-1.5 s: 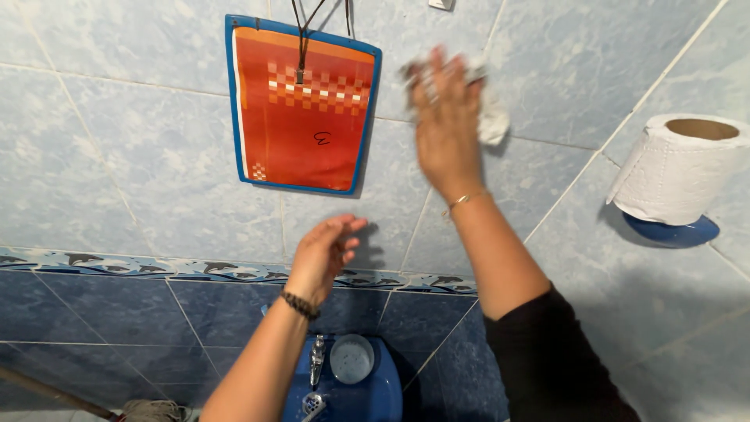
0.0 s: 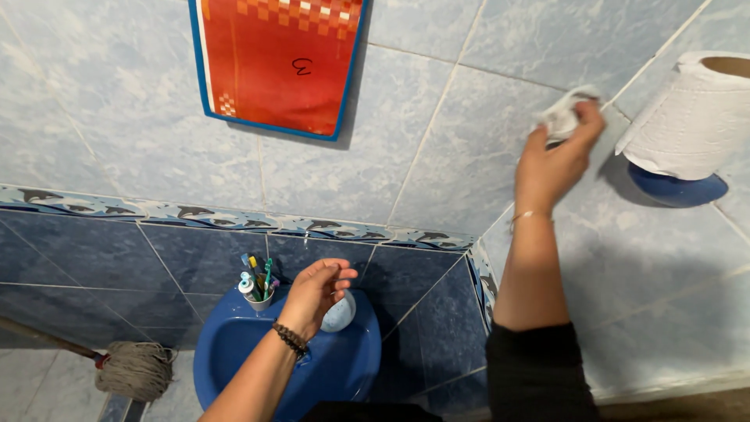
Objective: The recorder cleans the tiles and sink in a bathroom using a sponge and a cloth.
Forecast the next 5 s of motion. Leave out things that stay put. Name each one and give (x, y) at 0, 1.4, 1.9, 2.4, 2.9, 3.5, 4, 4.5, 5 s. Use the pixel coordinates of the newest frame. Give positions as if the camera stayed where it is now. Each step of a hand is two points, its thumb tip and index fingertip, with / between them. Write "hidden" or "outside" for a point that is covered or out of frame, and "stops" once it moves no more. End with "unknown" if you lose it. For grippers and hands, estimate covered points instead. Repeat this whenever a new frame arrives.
white cloth: (566, 115) (453, 150) (414, 226) (459, 230) (393, 228) (314, 307) (291, 350) (293, 347) (302, 341)
left hand: (334, 266)/(345, 265) (339, 267)/(348, 268) (337, 273)/(347, 271) (336, 281)/(344, 280) (333, 283)/(343, 282) (319, 306)/(323, 301) (296, 351)/(300, 351) (297, 350)/(302, 350) (308, 343)/(310, 349)
right hand: (542, 128)/(581, 104) (428, 171)/(428, 136) (399, 241)/(386, 224) (457, 241)/(464, 222) (392, 238)/(402, 220) (331, 290)/(326, 293) (316, 374)/(307, 363) (318, 376)/(318, 358) (336, 293)/(336, 288)

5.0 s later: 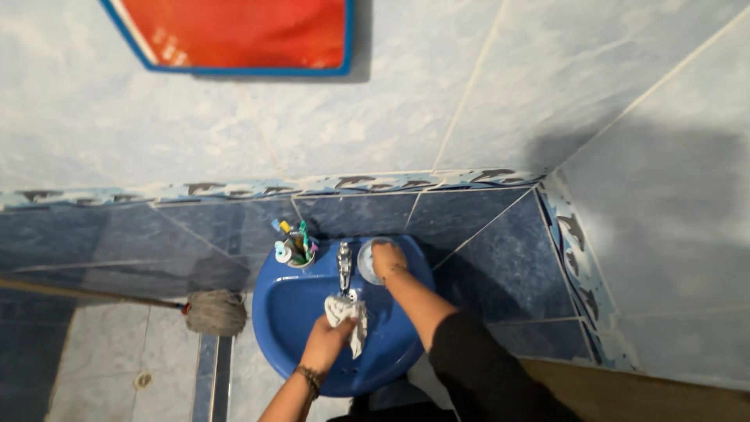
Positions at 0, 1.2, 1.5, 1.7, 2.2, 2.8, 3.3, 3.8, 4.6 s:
white cloth: (347, 315) (366, 297) (370, 297) (371, 296) (371, 298) (375, 300) (369, 304) (359, 302) (354, 300)
small blue scrubbing sponge: hidden (527, 180) (523, 178) (512, 175) (518, 176) (471, 177) (463, 193) (417, 185) (408, 170)
left hand: (353, 317)/(356, 323) (370, 298)/(376, 296) (373, 297)/(378, 293) (375, 298)/(378, 296) (376, 299)/(381, 298) (379, 302)/(383, 299) (373, 304)/(377, 301) (364, 303)/(370, 300) (357, 302)/(362, 298)
right hand: (377, 254)/(377, 249) (513, 174)/(516, 183) (506, 179)/(514, 180) (490, 182)/(504, 176) (500, 180)/(504, 177) (459, 187)/(466, 178) (457, 201)/(460, 197) (408, 197)/(414, 186) (403, 184)/(408, 173)

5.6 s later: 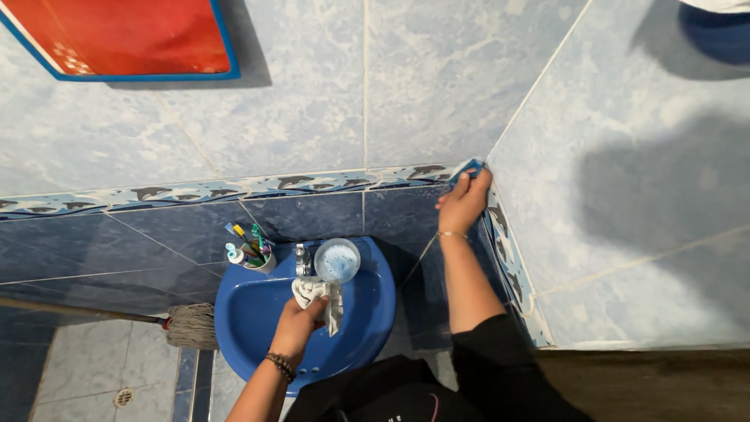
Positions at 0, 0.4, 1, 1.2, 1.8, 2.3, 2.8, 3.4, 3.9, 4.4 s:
white cloth: (319, 298) (324, 296) (321, 294) (323, 291) (299, 297) (286, 303) (285, 297) (287, 286) (295, 287) (297, 296)
small blue scrubbing sponge: (468, 171) (472, 167) (478, 169) (483, 176) (482, 160) (483, 156) (475, 179) (476, 180) (478, 182) (478, 210)
left hand: (324, 300)/(329, 295) (328, 297)/(334, 294) (327, 297)/(332, 293) (327, 293)/(334, 290) (304, 301)/(313, 298) (286, 307)/(295, 302) (288, 300)/(296, 296) (292, 289)/(301, 285) (298, 289)/(306, 287) (300, 300)/(306, 303)
right hand: (464, 175)/(467, 171) (464, 169)/(466, 172) (468, 170)/(470, 179) (472, 180)/(475, 188) (472, 163)/(476, 169) (474, 160)/(481, 165) (462, 181)/(470, 183) (466, 185)/(476, 188) (471, 188)/(479, 190) (468, 215)/(477, 217)

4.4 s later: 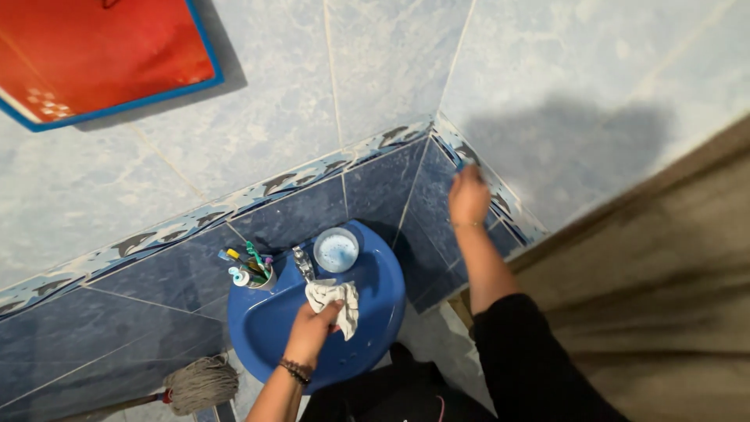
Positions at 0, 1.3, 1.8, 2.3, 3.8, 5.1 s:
white cloth: (334, 300) (402, 294) (406, 287) (414, 272) (512, 274) (569, 245)
small blue scrubbing sponge: (463, 166) (508, 219) (507, 224) (522, 213) (499, 230) (488, 207)
left hand: (338, 302)/(344, 303) (409, 296)/(413, 296) (412, 289)/(417, 289) (421, 276)/(425, 274) (502, 244)/(493, 236) (498, 207)/(500, 219)
right hand: (456, 174)/(465, 172) (501, 224)/(507, 231) (498, 229)/(506, 233) (517, 219)/(523, 220) (513, 276)/(517, 237) (574, 245)/(596, 199)

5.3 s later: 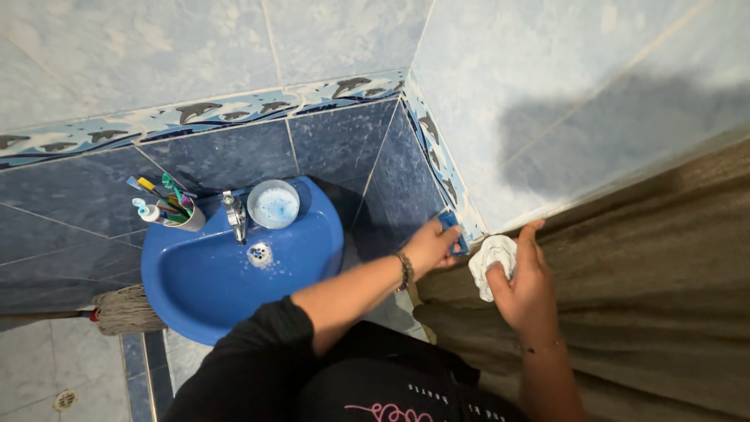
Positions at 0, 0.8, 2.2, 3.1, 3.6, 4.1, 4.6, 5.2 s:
white cloth: (491, 263) (491, 256) (490, 260) (491, 262) (496, 262) (497, 263) (457, 298) (376, 279)
small blue scrubbing sponge: (452, 231) (433, 185) (455, 174) (434, 134) (435, 116) (429, 107) (343, 188) (267, 260)
left hand: (458, 220)/(454, 232) (438, 178)/(433, 186) (463, 173)/(459, 186) (443, 131)/(440, 141) (440, 109)/(436, 126) (438, 105)/(436, 119) (310, 259)/(303, 249) (353, 256)/(361, 268)
right hand: (496, 264)/(536, 218) (495, 258)/(538, 213) (492, 262)/(542, 217) (493, 264)/(540, 218) (496, 265)/(542, 222) (495, 267)/(546, 222) (463, 298)/(463, 280) (381, 279)/(392, 266)

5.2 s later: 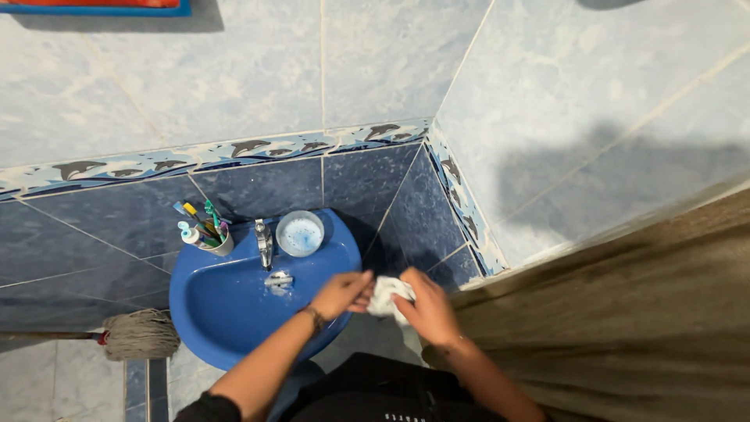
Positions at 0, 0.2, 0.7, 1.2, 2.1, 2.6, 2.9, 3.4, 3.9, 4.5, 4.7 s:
white cloth: (389, 297) (391, 273) (426, 221) (429, 135) (461, 169) (465, 216) (447, 203) (439, 190) (431, 179) (337, 84) (380, 114)
left hand: (366, 276)/(373, 288) (389, 256)/(406, 264) (422, 205)/(414, 197) (455, 149)/(437, 133) (492, 208)/(468, 173) (499, 254)/(476, 218) (473, 234)/(455, 205) (499, 250)/(509, 203) (443, 197)/(427, 164) (341, 124)/(348, 86) (376, 140)/(394, 117)
right hand: (394, 297)/(404, 285) (393, 298)/(392, 275) (530, 238)/(568, 214) (536, 253)/(555, 228) (534, 243)/(546, 216) (534, 241)/(547, 212) (529, 248)/(542, 213) (532, 252)/(541, 217) (533, 248)/(550, 212) (535, 255)/(553, 219) (535, 257)/(555, 222)

